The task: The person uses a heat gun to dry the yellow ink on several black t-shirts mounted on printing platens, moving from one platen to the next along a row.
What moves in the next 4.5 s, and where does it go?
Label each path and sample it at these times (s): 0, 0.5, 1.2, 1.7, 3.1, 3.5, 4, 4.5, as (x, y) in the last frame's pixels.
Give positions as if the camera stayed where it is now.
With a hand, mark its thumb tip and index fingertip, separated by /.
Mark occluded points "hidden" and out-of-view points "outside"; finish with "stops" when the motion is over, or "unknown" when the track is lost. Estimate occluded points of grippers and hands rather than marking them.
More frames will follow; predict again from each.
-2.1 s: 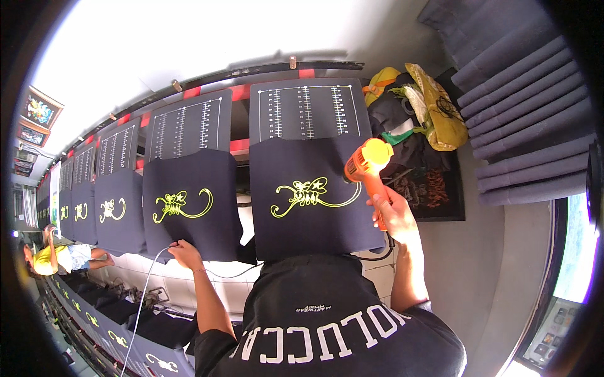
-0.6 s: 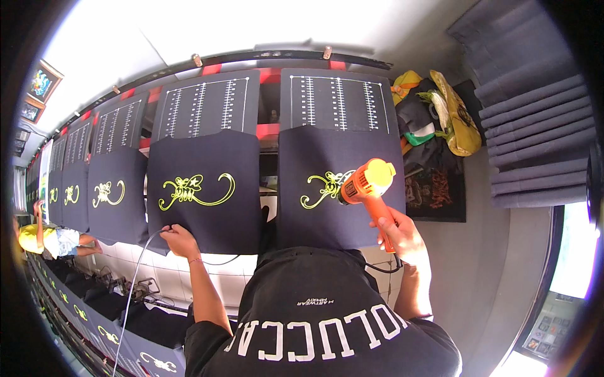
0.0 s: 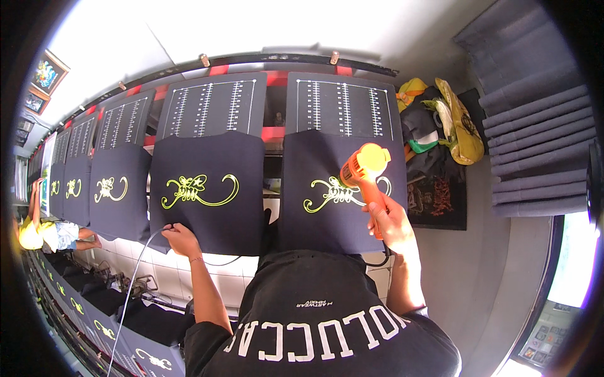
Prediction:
orange heat gun: (366, 173) (359, 172) (359, 190) (355, 182) (342, 201) (324, 203) (306, 196) (213, 165)
power cord: (151, 238) (152, 237) (152, 238) (153, 237) (154, 235) (152, 238) (131, 273) (101, 253)
left hand: (174, 225)/(171, 227) (174, 225)/(171, 227) (174, 226)/(171, 227) (175, 225)/(171, 226) (179, 223)/(174, 224) (168, 224)/(170, 227) (136, 260)/(138, 254) (104, 240)/(104, 235)
right hand: (372, 203)/(367, 197) (369, 200)/(362, 200) (367, 223)/(362, 217) (364, 212)/(357, 209) (350, 236)/(346, 228) (336, 237)/(331, 232) (315, 230)/(309, 224) (214, 193)/(217, 197)

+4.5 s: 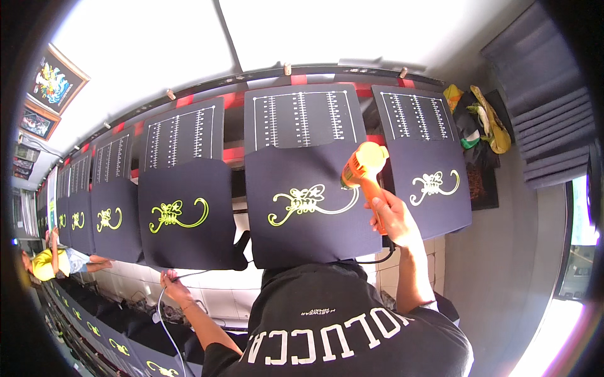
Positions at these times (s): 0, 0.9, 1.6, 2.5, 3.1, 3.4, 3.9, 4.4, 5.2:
orange heat gun: (366, 172) (375, 184) (352, 206) (331, 176) (296, 178) (315, 188) (317, 202) (288, 199) (300, 189)
power cord: (162, 290) (151, 263) (155, 264) (154, 266) (162, 264) stops
left hand: (163, 275)/(162, 269) (162, 251)/(162, 250) (163, 250)/(164, 249) (165, 249)/(166, 249) stops
right hand: (377, 197)/(369, 201) (381, 210)/(376, 210) (362, 235)/(357, 231) (338, 207)/(335, 209) (304, 208)/(303, 204) (321, 218)/(319, 217) (326, 233)/(325, 225) (300, 230)/(299, 223) (307, 220)/(307, 215)

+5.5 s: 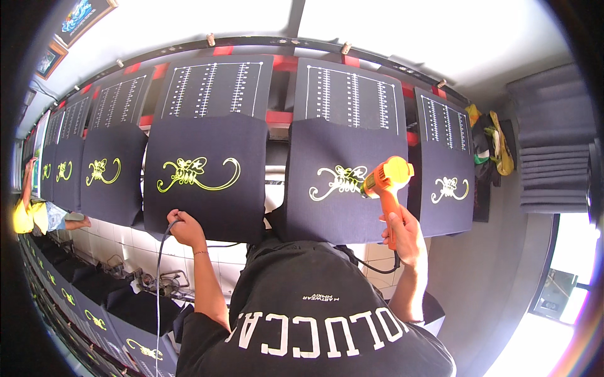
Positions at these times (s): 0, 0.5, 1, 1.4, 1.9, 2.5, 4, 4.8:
orange heat gun: (388, 184) (357, 178) (339, 190) (340, 182) (233, 158) (216, 147) (197, 178) (191, 157)
power cord: (166, 233) (166, 233) (164, 235) (142, 274) (97, 241) (96, 212) (98, 212) (100, 217)
left hand: (180, 212)/(177, 211) (178, 213)/(177, 210) (174, 211)/(175, 211) (140, 255)/(146, 249) (96, 224)/(101, 224) (99, 199)/(96, 200) (100, 200)/(97, 200) (98, 204)/(95, 202)
right hand: (392, 213)/(384, 212) (366, 211)/(358, 204) (355, 222)/(346, 211) (353, 215)/(344, 205) (242, 190)/(239, 192) (215, 177)/(219, 181) (195, 213)/(204, 206) (187, 189)/(195, 185)

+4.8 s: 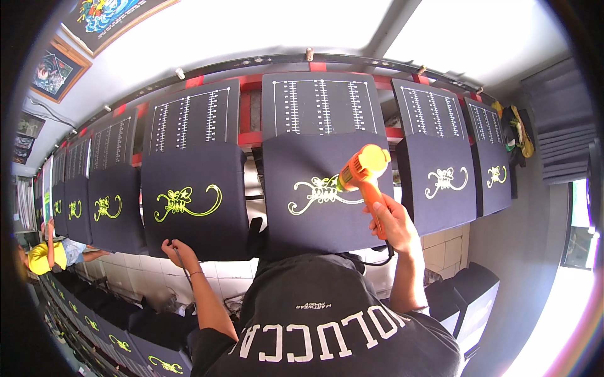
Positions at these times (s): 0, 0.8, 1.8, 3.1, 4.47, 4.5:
orange heat gun: (365, 174) (329, 169) (335, 193) (339, 190) (301, 199) (303, 198)
power cord: (178, 256) (158, 244) stops
left hand: (173, 241)/(167, 240) (151, 231)/(145, 233) (151, 228)/(144, 230) stops
right hand: (376, 204)/(368, 200) (343, 197)/(336, 195) (346, 223)/(342, 218) (350, 221)/(346, 214) (318, 230)/(314, 216) (318, 229)/(314, 215)

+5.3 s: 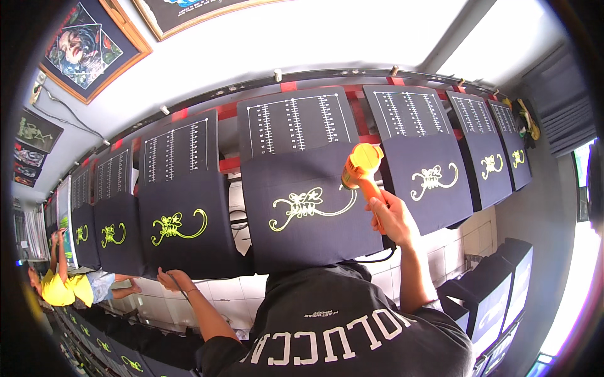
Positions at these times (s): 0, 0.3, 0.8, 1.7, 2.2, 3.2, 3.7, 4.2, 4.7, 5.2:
orange heat gun: (362, 172) (356, 176) (370, 176) (355, 204) (321, 199) (298, 182) (311, 194) (313, 204) (289, 202) (270, 194)
left hand: (166, 273)/(160, 268) (169, 264)/(164, 262) (170, 262)/(165, 262) (170, 261)/(165, 262) (171, 261)/(165, 261) (158, 270)/(155, 267) stops
right hand: (375, 198)/(369, 203) (369, 200)/(363, 205) (379, 201)/(373, 203) (367, 234)/(362, 227) (338, 226)/(334, 223) (312, 210)/(309, 209) (324, 222)/(321, 221) (324, 233)/(322, 226) (306, 228)/(304, 224) (285, 220)/(285, 222)

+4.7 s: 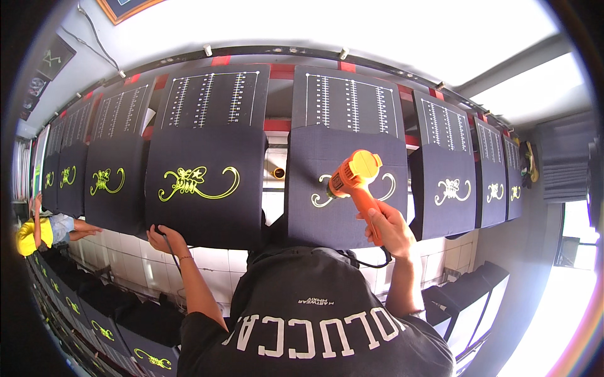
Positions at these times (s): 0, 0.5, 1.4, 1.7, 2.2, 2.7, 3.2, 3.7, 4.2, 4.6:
orange heat gun: (356, 180) (341, 167) (364, 182) (358, 189) (338, 193) (321, 185) (221, 157) (216, 155) (228, 165) (224, 181)
power cord: (167, 240) (168, 240) (167, 239) (167, 239) (168, 239) (135, 256) (104, 231) (105, 227) stops
left hand: (159, 227)/(153, 226) (159, 226)/(153, 225) (159, 226)/(153, 225) (159, 226)/(153, 225) (160, 225)/(153, 224) (128, 242)/(126, 238) (98, 220)/(94, 217) (98, 215)/(97, 214) stops
right hand: (372, 209)/(363, 205) (356, 197)/(348, 199) (376, 212)/(367, 208) (369, 223)/(362, 215) (356, 226)/(346, 221) (334, 217)/(326, 214) (223, 189)/(225, 190) (215, 187)/(220, 185) (227, 197)/(230, 199) (224, 215)/(226, 211)

